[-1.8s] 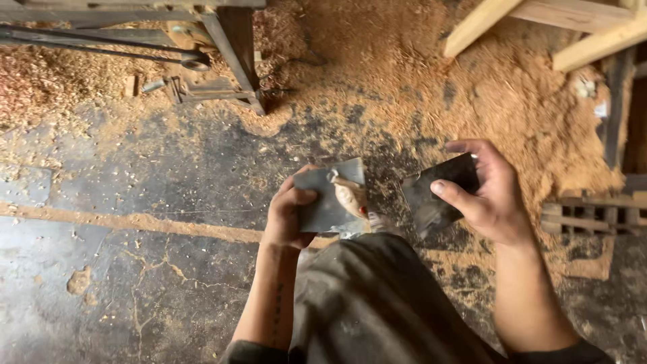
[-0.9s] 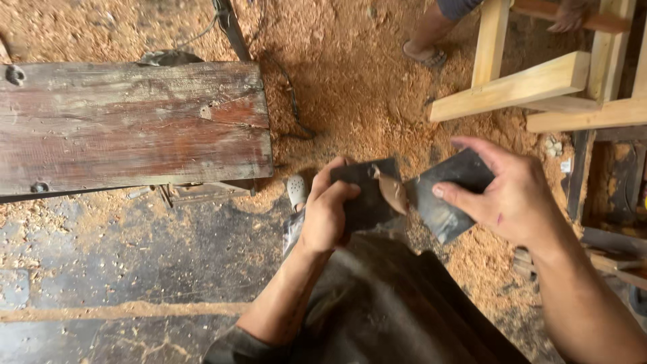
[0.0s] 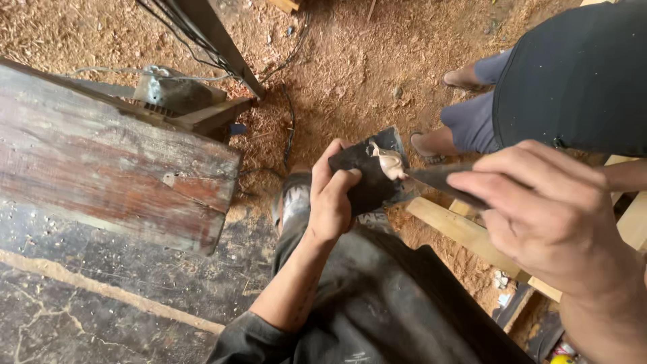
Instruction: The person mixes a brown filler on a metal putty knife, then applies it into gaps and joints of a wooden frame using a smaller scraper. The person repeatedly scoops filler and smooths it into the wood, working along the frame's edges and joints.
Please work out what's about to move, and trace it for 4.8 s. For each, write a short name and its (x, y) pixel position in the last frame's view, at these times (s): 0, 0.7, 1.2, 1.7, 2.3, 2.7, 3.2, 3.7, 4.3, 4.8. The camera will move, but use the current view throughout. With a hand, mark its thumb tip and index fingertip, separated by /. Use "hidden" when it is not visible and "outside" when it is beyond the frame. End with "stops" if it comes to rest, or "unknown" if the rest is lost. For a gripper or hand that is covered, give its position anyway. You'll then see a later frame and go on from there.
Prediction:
wide metal putty blade with brown filler: (370, 171) outside outside outside outside outside outside outside outside outside
smaller dark metal scraper: (445, 182) outside outside outside outside outside outside outside outside outside
left hand: (355, 172)/(357, 163) outside outside outside outside outside outside outside outside outside
right hand: (471, 192)/(457, 183) outside outside outside outside outside outside outside outside outside

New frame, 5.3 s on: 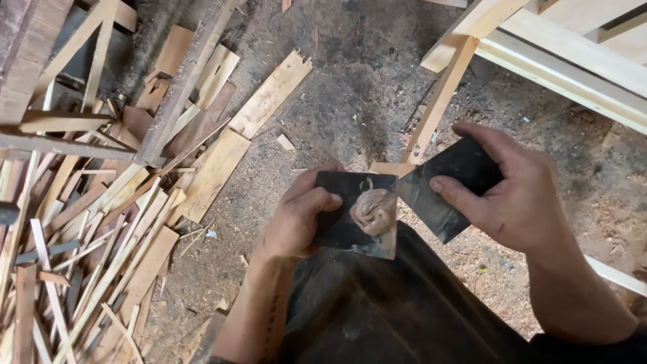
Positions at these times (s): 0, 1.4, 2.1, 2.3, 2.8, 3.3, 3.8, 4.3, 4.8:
wide metal putty blade with brown filler: (357, 213) outside outside outside outside outside outside outside outside
smaller dark metal scraper: (449, 187) outside outside outside outside outside outside outside outside
left hand: (335, 196)/(350, 190) outside outside outside outside outside outside outside outside
right hand: (433, 182)/(449, 128) outside outside outside outside outside outside outside outside

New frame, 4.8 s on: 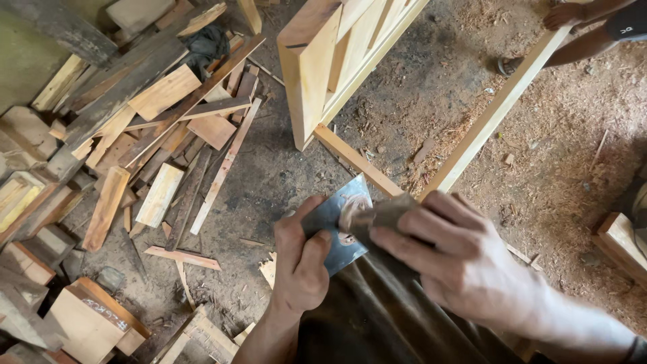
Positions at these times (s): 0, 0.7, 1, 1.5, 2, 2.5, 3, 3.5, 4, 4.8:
wide metal putty blade with brown filler: (338, 222) (350, 216) (345, 208) (346, 196) (338, 191) (337, 189) (337, 193) (329, 195) (325, 197) (334, 203)
smaller dark metal scraper: (389, 224) (408, 201) (397, 198) (399, 177) (391, 172) (393, 171) (399, 181) (391, 189) (369, 203) (415, 193)
left hand: (325, 233)/(322, 231) (330, 220)/(343, 218) (327, 216)/(340, 217) (327, 202)/(342, 198) (319, 198)/(336, 187) (316, 200)/(331, 185) (320, 211)/(320, 210) (312, 205)/(326, 192) (301, 205)/(301, 181) (296, 203)/(322, 179)
right hand: (432, 231)/(388, 227) (435, 216)/(391, 207) (445, 216)/(394, 208) (434, 190)/(396, 184) (425, 186)/(378, 182) (405, 191)/(379, 184) (412, 194)/(381, 191) (410, 196)/(370, 194) (412, 199)/(373, 195) (413, 201)/(410, 192)

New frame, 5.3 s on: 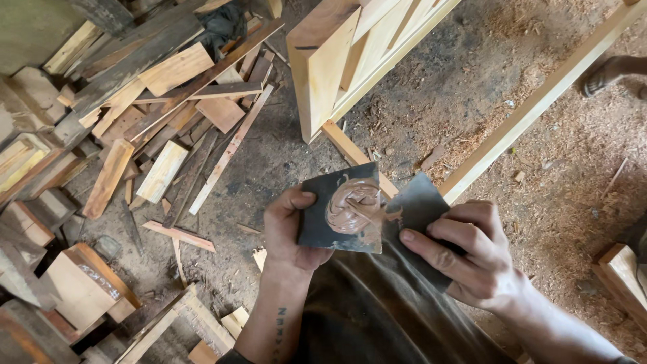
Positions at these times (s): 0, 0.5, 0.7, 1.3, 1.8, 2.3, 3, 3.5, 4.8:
wide metal putty blade with brown filler: (341, 209) (357, 195) (359, 193) (349, 190) (342, 188) (366, 221) (391, 229) (392, 224) (400, 210)
smaller dark metal scraper: (422, 224) (409, 199) (412, 211) (423, 201) (394, 227) (446, 191) (439, 195) (425, 205) (460, 259)
left hand: (308, 194)/(338, 181) (326, 185)/(351, 172) (331, 179)/(351, 171) (324, 180)/(352, 175) (313, 183)/(342, 177) (353, 215)/(350, 208) (378, 209)/(399, 196) (382, 180)/(394, 188) (384, 199)/(397, 177)
right hand: (406, 258)/(405, 235) (424, 188)/(408, 159) (415, 198)/(397, 173) (430, 185)/(412, 175) (401, 213)/(383, 200) (440, 180)/(459, 147) (429, 187)/(440, 152) (418, 192)/(426, 163) (448, 257)/(470, 263)

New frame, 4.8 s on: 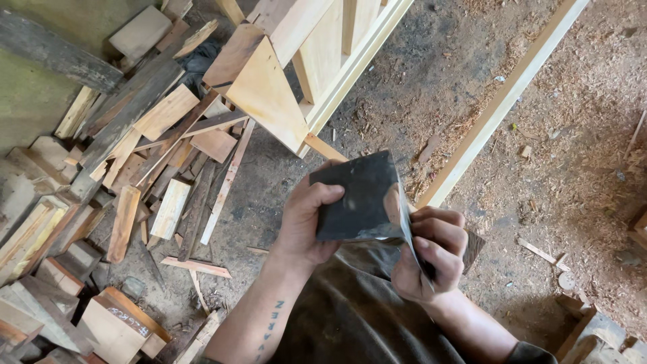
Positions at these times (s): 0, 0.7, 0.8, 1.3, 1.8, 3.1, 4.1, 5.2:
wide metal putty blade with brown filler: (356, 198) (333, 182) (347, 191) (347, 180) (259, 192) (351, 165) (196, 31) (148, 25)
smaller dark metal scraper: (414, 238) (422, 186) (427, 188) (414, 229) (320, 255) (408, 175) (289, 106) (287, 86)
left hand: (335, 190)/(350, 167) (310, 185)/(312, 160) (332, 194)/(332, 179) (337, 173)/(337, 163) (239, 182)/(257, 170) (333, 167)/(344, 149) (192, 68)/(161, 26) (122, 30)/(157, 11)
right hand: (404, 238)/(423, 239) (422, 199)/(434, 183) (440, 201)/(444, 180) (417, 237)/(417, 223) (327, 267)/(329, 246) (410, 197)/(411, 183) (298, 124)/(294, 109) (288, 106)/(288, 90)

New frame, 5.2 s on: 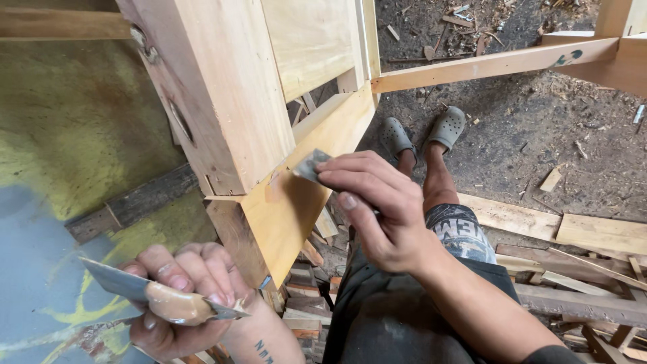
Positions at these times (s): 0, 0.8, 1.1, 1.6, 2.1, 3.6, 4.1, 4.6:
wide metal putty blade with brown filler: (157, 293) (174, 300) (180, 294) (197, 275) (208, 257) (486, 343) outside outside
smaller dark metal scraper: (318, 171) (313, 190) (326, 172) (319, 189) (299, 204) outside outside outside
left hand: (149, 327)/(145, 278) (146, 327)/(182, 301) (161, 327)/(171, 301) (179, 312)/(154, 267) (186, 291)/(168, 256) (447, 363)/(446, 312) outside/(464, 357) outside
right hand: (343, 194)/(325, 176) (328, 214)/(315, 194) (337, 166)/(326, 161) (325, 174)/(314, 174) (309, 192)/(295, 193) outside outside outside

